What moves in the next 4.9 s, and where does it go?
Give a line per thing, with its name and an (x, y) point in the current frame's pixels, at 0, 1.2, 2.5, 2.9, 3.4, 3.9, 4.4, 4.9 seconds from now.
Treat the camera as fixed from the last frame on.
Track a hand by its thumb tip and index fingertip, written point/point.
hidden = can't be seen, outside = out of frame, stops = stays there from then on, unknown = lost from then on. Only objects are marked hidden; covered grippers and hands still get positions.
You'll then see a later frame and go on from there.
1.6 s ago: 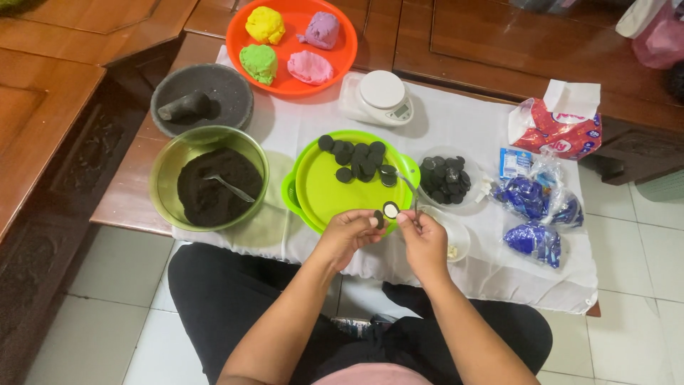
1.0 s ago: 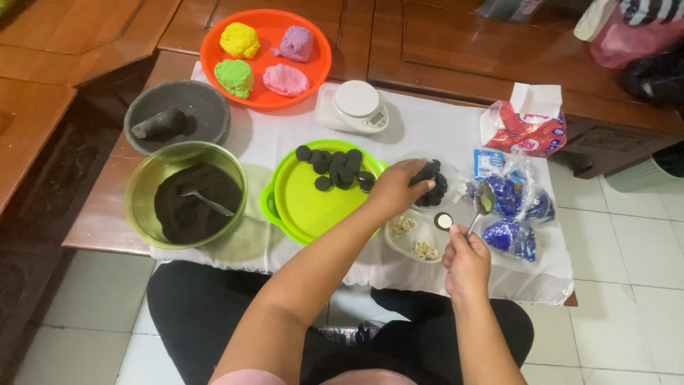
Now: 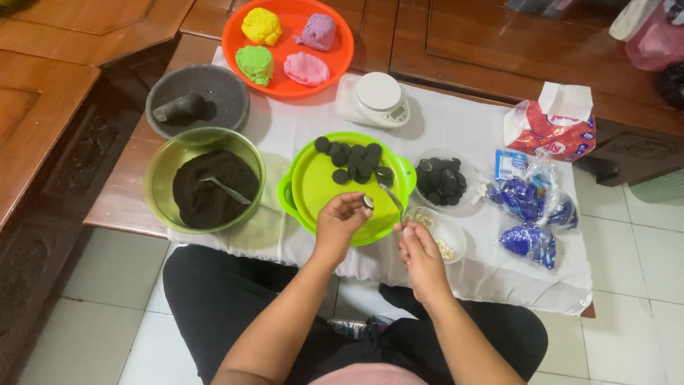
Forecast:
metal spoon: (395, 202) (405, 211) (392, 216) (394, 219) (395, 216) (402, 210) (399, 217) (398, 220)
dark cookie half with cream: (368, 201) (372, 214) (376, 209) (379, 211) (385, 220) (388, 229) (380, 217) (383, 227)
left hand: (371, 213)/(362, 194) (373, 230)/(370, 204) (378, 220)/(370, 202) (379, 222)/(374, 204) (385, 229)/(379, 202) (388, 235)/(386, 205) (379, 228)/(376, 205) (382, 240)/(382, 215)
right hand: (408, 228)/(394, 228) (416, 236)/(404, 234) (405, 244)/(394, 241) (406, 248)/(395, 245) (407, 244)/(397, 241) (415, 239)/(406, 237) (411, 245)/(400, 242) (410, 244)/(400, 240)

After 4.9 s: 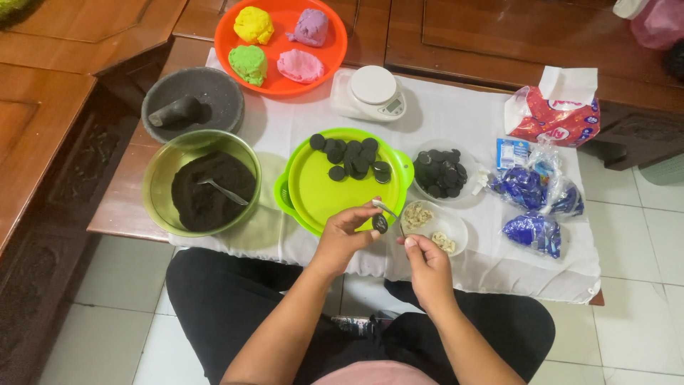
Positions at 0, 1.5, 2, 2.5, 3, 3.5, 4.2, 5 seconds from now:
metal spoon: (394, 216) (419, 199) (386, 212) (425, 195) (502, 197) (430, 193) (374, 217) (376, 218)
dark cookie with cream: (337, 173) (361, 184) (377, 222) (395, 215) (460, 209) (402, 217) (353, 202) (360, 210)
plain dark cookie half: hidden hidden hidden (378, 226) (437, 170) hidden hidden hidden
left hand: (379, 237)/(377, 212) (359, 193)/(358, 178) (374, 226)/(370, 216) (377, 230)/(379, 216) (441, 186)/(439, 165) (400, 237)/(398, 207) (361, 216)/(350, 192) (366, 222)/(356, 201)
right hand: (407, 240)/(398, 237) (406, 227)/(406, 220) (382, 235)/(383, 229) (407, 220)/(405, 220) (469, 218)/(469, 218) (410, 223)/(412, 228) (389, 243)/(379, 242) (389, 244)/(380, 244)

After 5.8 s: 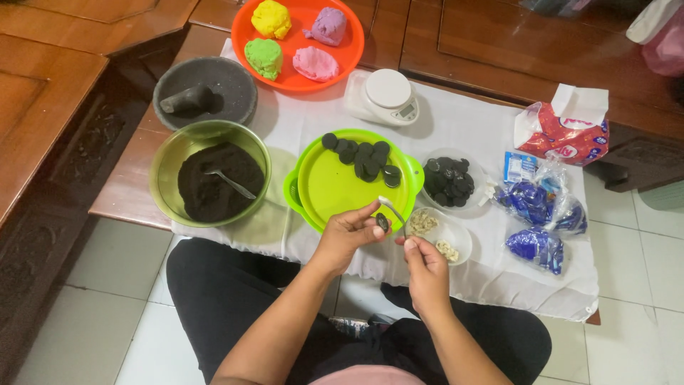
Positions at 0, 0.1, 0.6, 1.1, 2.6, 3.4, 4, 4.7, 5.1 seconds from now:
metal spoon: (397, 213) (395, 213) (399, 214) (411, 212) (453, 205) (404, 199) (388, 209) (388, 213) (431, 192)
dark cookie with cream: hidden hidden hidden hidden hidden (388, 212) (378, 217) (377, 219) (375, 223)
left hand: (383, 233)/(377, 202) (383, 233)/(379, 203) (379, 230)/(375, 205) (394, 245)/(392, 218) (395, 179)/(394, 172) (386, 203)/(388, 203) (379, 227)/(376, 212) (379, 234)/(373, 216) (376, 233)/(373, 215)
right hand: (407, 243)/(398, 239) (406, 242)/(398, 238) (410, 245)/(401, 241) (418, 235)/(401, 235) (439, 235)/(435, 225) (392, 233)/(401, 213) (382, 233)/(385, 222) (385, 232)/(386, 226) (416, 216)/(413, 216)

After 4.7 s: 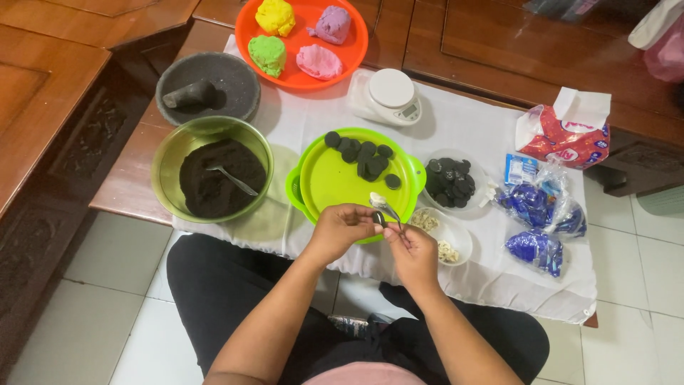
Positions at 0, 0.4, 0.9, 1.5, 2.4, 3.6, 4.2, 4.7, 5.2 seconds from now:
metal spoon: (390, 212) (433, 192) (427, 196) (384, 224) (391, 222) (465, 252) (470, 262) (480, 250) (487, 244)
dark cookie with cream: (378, 218) (376, 222) (369, 211) (369, 212) (377, 216) (460, 245) (454, 238) (445, 242) (445, 232)
left hand: (380, 233)/(375, 214) (378, 232)/(375, 214) (372, 224)/(366, 203) (366, 225)/(365, 207) (374, 229)/(375, 212) (462, 249)/(455, 242) (457, 247)/(453, 236) (442, 250)/(442, 238) (449, 239)/(446, 226)
right hand: (387, 231)/(387, 225) (418, 216)/(415, 215) (435, 219)/(422, 215) (400, 255)/(389, 251) (401, 250)/(390, 247) (474, 272)/(464, 273) (486, 289)/(479, 291) (505, 276)/(496, 265) (507, 275)/(497, 261)

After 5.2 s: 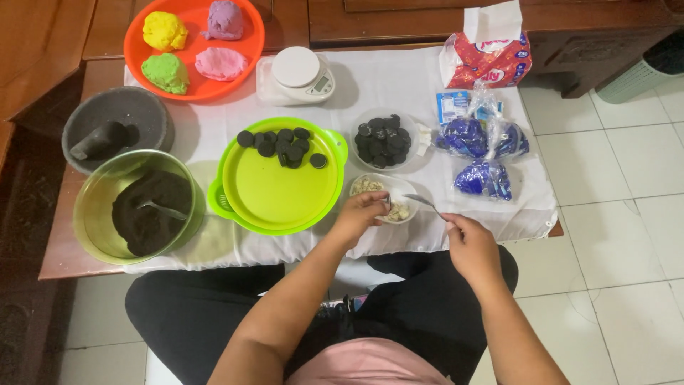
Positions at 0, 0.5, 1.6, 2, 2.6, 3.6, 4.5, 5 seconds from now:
metal spoon: (425, 202) (416, 205) (423, 202) (397, 202) (310, 192) (329, 187) (321, 204) (319, 202)
dark cookie with cream: (318, 160) (318, 160) (324, 171) (327, 175) (307, 208) (323, 220) (320, 235) (318, 232)
left hand: (390, 209)/(388, 195) (396, 202)/(397, 193) (318, 162)/(324, 154) (316, 180)/(322, 173) (308, 222)/(303, 203) (298, 212)/(285, 192) (294, 207)/(277, 191) (305, 212)/(287, 193)
right hand: (451, 227)/(440, 216) (429, 236)/(424, 222) (435, 232)/(427, 222) (411, 231)/(402, 221) (311, 224)/(311, 208) (332, 217)/(333, 216) (325, 234)/(330, 233) (323, 233)/(329, 233)

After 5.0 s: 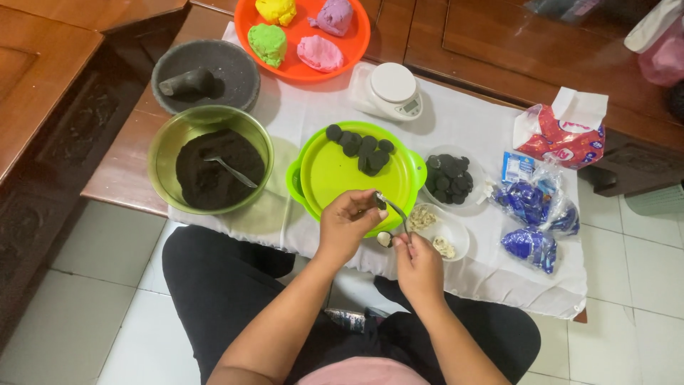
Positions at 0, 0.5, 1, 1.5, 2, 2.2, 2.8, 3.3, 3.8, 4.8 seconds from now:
metal spoon: (398, 211) (437, 202) (501, 205) (439, 194) (407, 213) (406, 215) (405, 215) (407, 211) (408, 210) (467, 233)
dark cookie with cream: (385, 238) (411, 231) (466, 223) (409, 221) (387, 194) (387, 195) (392, 202) (397, 208) (398, 213) (460, 240)
left hand: (386, 216)/(373, 192) (398, 209)/(388, 186) (454, 200)/(457, 188) (405, 236)/(405, 208) (393, 209)/(383, 187) (391, 210)/(381, 188) (396, 217)/(390, 196) (400, 222)/(393, 201) (399, 227)/(393, 197) (459, 253)/(454, 238)
right hand: (394, 241)/(397, 243) (422, 235)/(421, 233) (474, 228)/(472, 233) (419, 221)/(419, 228) (419, 241)/(408, 238) (418, 243)/(408, 239) (414, 243)/(404, 238) (415, 237)/(406, 234) (416, 238)/(408, 233) (476, 263)/(469, 257)

